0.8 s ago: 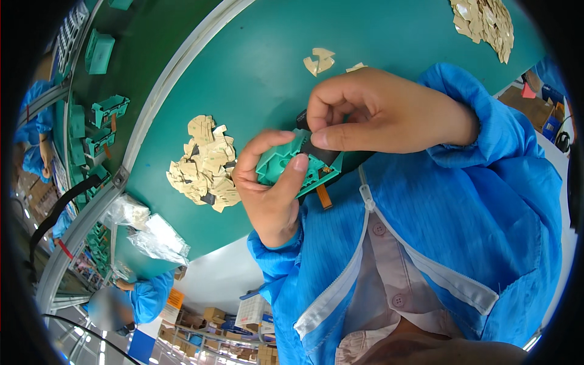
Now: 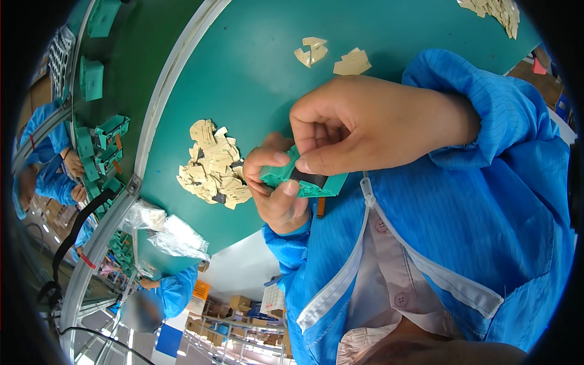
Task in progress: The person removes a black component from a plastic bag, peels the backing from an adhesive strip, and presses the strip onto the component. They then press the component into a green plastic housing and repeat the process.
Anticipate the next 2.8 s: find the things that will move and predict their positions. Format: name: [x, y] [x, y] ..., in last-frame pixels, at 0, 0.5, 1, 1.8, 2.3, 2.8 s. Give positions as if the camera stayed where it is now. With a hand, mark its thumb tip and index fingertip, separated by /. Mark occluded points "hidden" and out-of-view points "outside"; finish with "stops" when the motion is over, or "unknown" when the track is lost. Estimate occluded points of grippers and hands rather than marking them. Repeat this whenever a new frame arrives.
green plastic housing: [302, 176] [304, 176] [300, 175] [296, 178] [290, 178] [264, 183]
black adhesive strip: [310, 177] [311, 177] [306, 172] [303, 173] [283, 178] [256, 183]
left hand: [293, 185]/[279, 156] [295, 184]/[281, 155] [290, 183]/[274, 156] [284, 193]/[264, 164] [272, 195]/[254, 167] [245, 208]/[228, 168]
right hand: [304, 169]/[324, 159] [305, 170]/[322, 160] [303, 165]/[315, 159] [313, 165]/[315, 161] [290, 145]/[295, 140] [252, 181]/[279, 182]

